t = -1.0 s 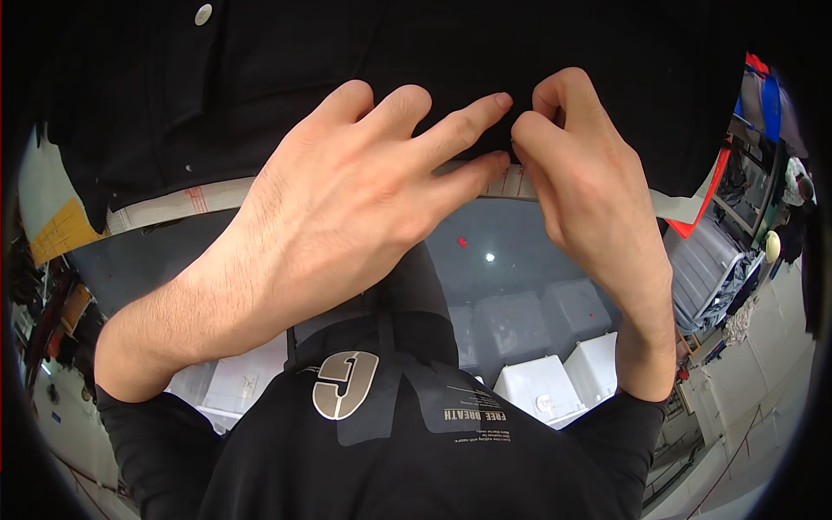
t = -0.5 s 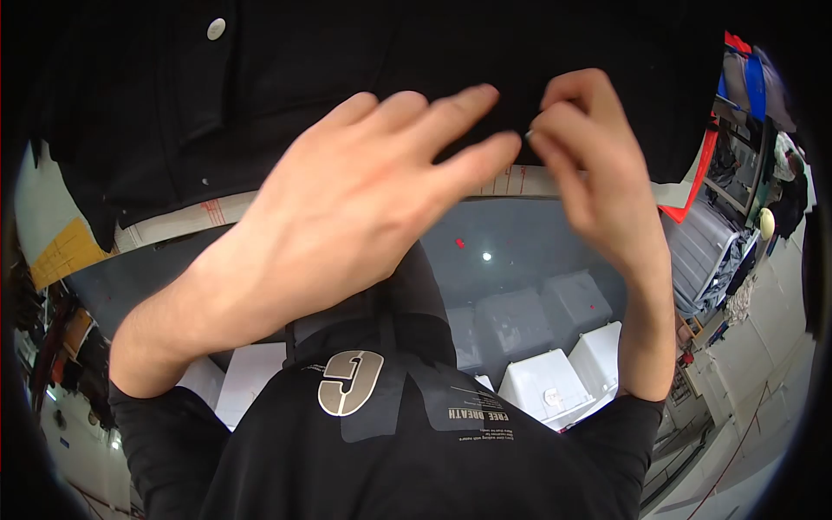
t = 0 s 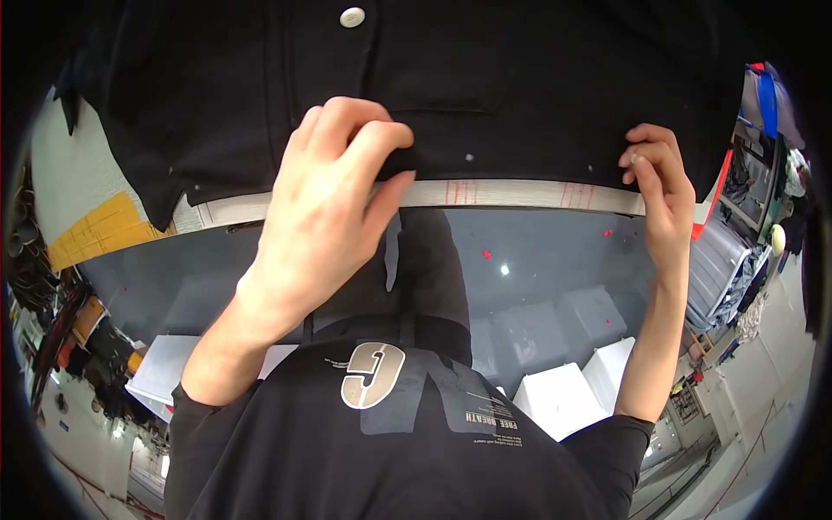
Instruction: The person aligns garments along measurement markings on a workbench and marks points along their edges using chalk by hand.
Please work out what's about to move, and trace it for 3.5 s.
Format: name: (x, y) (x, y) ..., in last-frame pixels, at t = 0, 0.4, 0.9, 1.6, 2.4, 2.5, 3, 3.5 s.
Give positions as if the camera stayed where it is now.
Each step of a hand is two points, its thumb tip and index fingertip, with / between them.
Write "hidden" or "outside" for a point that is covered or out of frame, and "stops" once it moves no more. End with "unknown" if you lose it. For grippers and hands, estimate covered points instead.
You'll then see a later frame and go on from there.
small white chalk piece: (633, 159) (639, 170) (684, 196) (658, 185) (648, 182) (650, 180) (701, 200) (695, 191)
left hand: (390, 173)/(402, 145) (395, 170)/(411, 139) (419, 153)/(410, 138) (586, 216)/(633, 190) unknown
right hand: (639, 161)/(627, 162) (644, 168)/(633, 172) (686, 196)/(676, 200) (666, 186)/(668, 188) (654, 185)/(659, 186) (659, 183)/(664, 184) (706, 202)/(696, 200) (700, 195)/(699, 194)

